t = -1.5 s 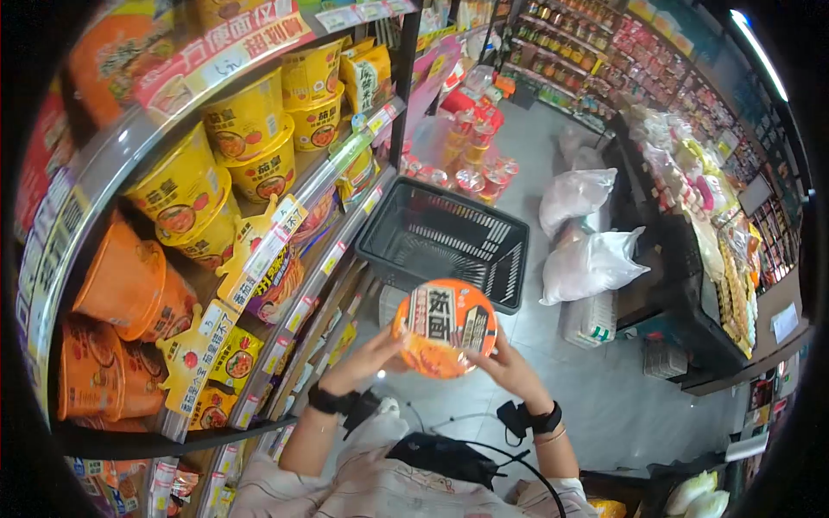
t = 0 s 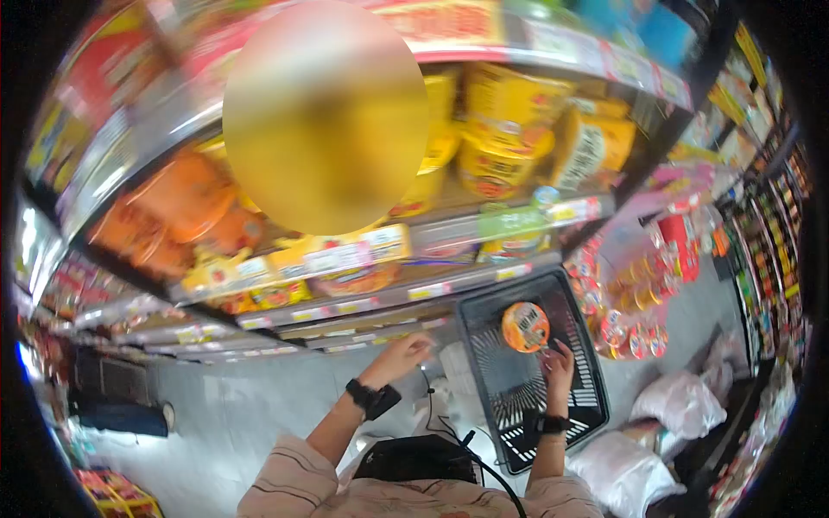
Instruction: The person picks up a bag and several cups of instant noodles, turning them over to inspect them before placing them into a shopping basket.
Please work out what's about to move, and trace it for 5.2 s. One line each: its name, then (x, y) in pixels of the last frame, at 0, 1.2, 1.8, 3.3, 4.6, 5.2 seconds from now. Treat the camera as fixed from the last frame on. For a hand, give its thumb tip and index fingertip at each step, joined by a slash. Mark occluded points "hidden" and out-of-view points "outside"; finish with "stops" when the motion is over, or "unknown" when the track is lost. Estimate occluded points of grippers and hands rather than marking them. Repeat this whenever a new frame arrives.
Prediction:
teal noodle bowl: hidden (62, 280) (62, 280) (130, 421) (460, 420) (537, 321)
left hand: (429, 350)/(432, 345) (147, 410)/(146, 404) (65, 327)/(63, 319) (122, 429)/(119, 403) (417, 422)/(436, 394) (523, 324)/(522, 316)
right hand: (551, 356)/(559, 342) (137, 350)/(133, 341) (66, 321)/(58, 301) (133, 452)/(138, 434) (435, 459)/(496, 447) (538, 342)/(561, 329)

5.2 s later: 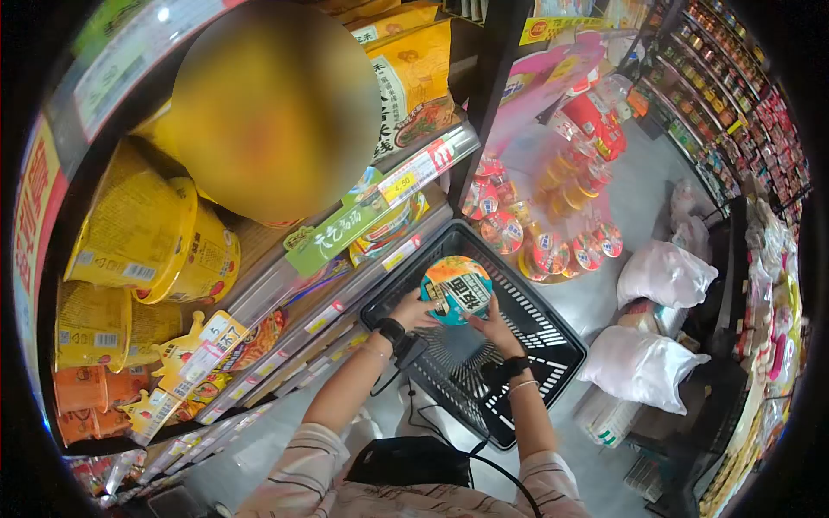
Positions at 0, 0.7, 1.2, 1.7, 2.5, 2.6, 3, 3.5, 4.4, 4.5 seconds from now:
large red noodle tub: hidden hidden hidden hidden hidden hidden hidden outside (356, 479) (380, 455)
left hand: (439, 303)/(437, 291) (301, 403)/(308, 388) outside outside unknown
right hand: (464, 315)/(486, 286) (464, 347)/(470, 339) (302, 480)/(294, 471) (235, 508)/(225, 498) unknown

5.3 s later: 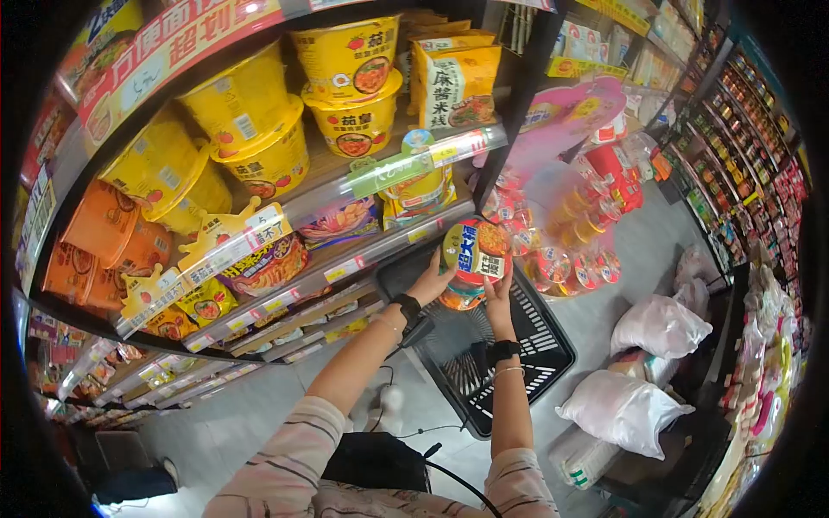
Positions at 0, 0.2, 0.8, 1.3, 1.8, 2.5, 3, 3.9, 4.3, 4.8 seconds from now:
large purple noodle tub: (44, 324) (44, 324) (44, 324) (44, 324) (44, 324) (37, 350) (70, 411) (201, 485) (347, 475) (499, 340)
left hand: (458, 267)/(440, 247) (412, 315)/(413, 295) (205, 457)/(207, 449) (172, 484)/(172, 477) (51, 386)/(42, 371) unknown
right hand: (485, 279)/(509, 262) (486, 279)/(510, 264) (412, 363)/(412, 331) (183, 422)/(170, 399) (52, 361)/(40, 336) (45, 366)/(36, 328) (77, 422)/(66, 393) (199, 512)/(196, 481) (378, 506)/(389, 474) (514, 352)/(517, 345)

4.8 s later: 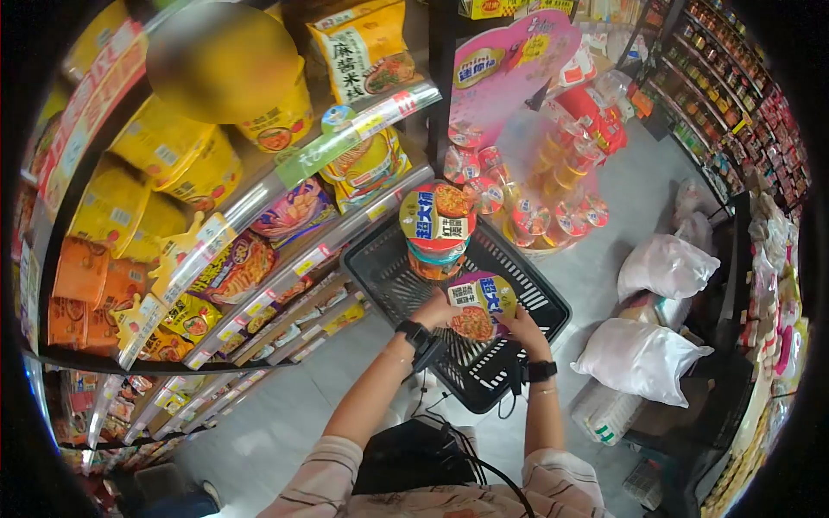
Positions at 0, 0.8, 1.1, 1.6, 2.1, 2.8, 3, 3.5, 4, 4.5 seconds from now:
large orange noodle tub: (60, 358) (60, 358) (60, 358) (60, 358) (60, 358) (60, 361) (62, 353) (58, 384) (88, 453) (169, 498)
left hand: (464, 309)/(442, 296) (460, 295)/(461, 286) (409, 322)/(412, 312) (257, 491)/(256, 484) (218, 512)/(217, 505) (56, 379)/(51, 364) (47, 366)/(46, 347) (62, 418)/(58, 397) unknown
right hand: (496, 316)/(500, 308) (485, 309)/(501, 302) (489, 305)/(491, 295) (342, 412)/(327, 392) (173, 458)/(149, 439) (66, 386)/(54, 363) (64, 373)/(52, 351) (71, 409)/(53, 384) (112, 477)/(85, 456) (175, 509)/(165, 481)

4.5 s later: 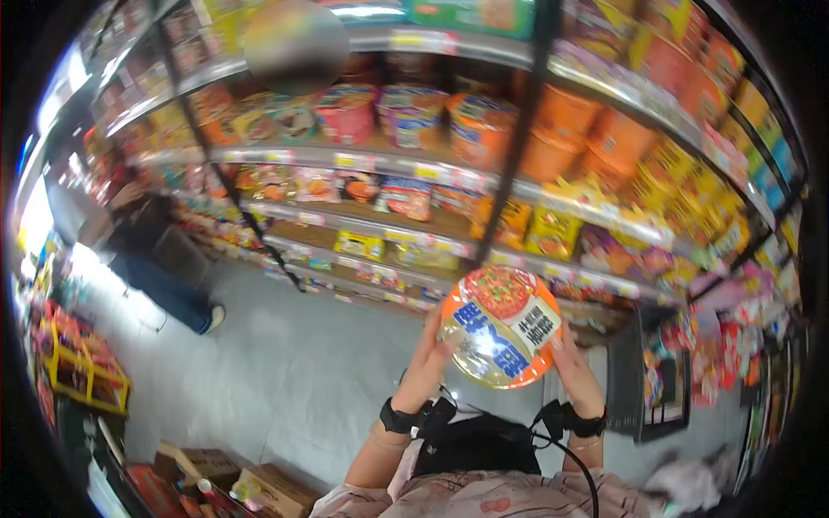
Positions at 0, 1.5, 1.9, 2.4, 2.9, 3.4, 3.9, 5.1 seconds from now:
large orange noodle tub: (500, 326) (670, 383) stops
left hand: (455, 338)/(448, 299) (668, 383)/(664, 371) (670, 380)/(668, 382) (484, 408)/(486, 401) (381, 431)/(385, 424) (334, 389)/(337, 382) (283, 294)/(285, 289) (202, 116)/(197, 104)
right hand: (549, 343)/(552, 311) (672, 393)/(675, 396) (671, 411)/(674, 404) (667, 386)/(672, 371) (578, 377)/(579, 359) (511, 312)/(510, 292) (409, 230)/(406, 220) (205, 108)/(221, 89)

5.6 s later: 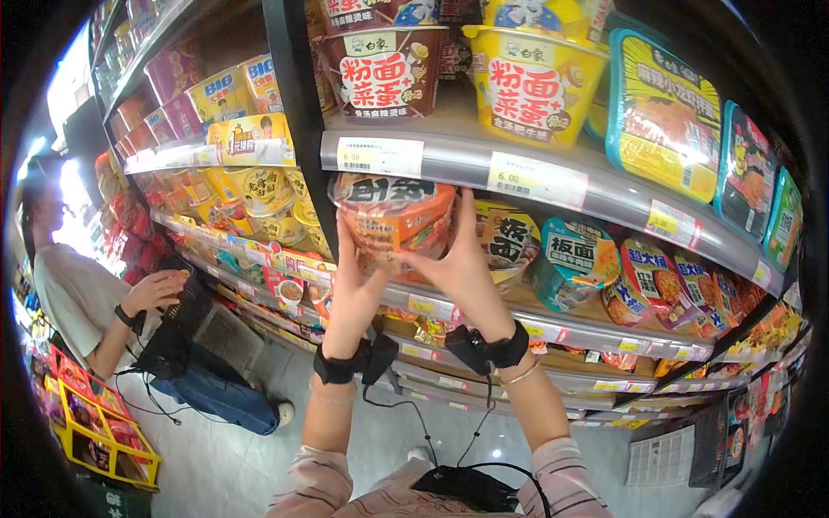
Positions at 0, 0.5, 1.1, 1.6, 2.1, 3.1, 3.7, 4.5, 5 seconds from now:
orange and brown noodle bowl with black lettering: (394, 223) (584, 386) (714, 477) (744, 462) hidden (757, 433) stops
left hand: (388, 266)/(345, 211) (567, 471)/(504, 401) (683, 504)/(698, 458) (725, 473)/(733, 454) (748, 456)/(748, 449) (751, 439)/(744, 432) (693, 485)/(688, 482) (752, 405)/(758, 385) (770, 321)/(767, 297)
right hand: (400, 255)/(462, 177) (585, 467)/(650, 369) outside/(722, 492) unknown

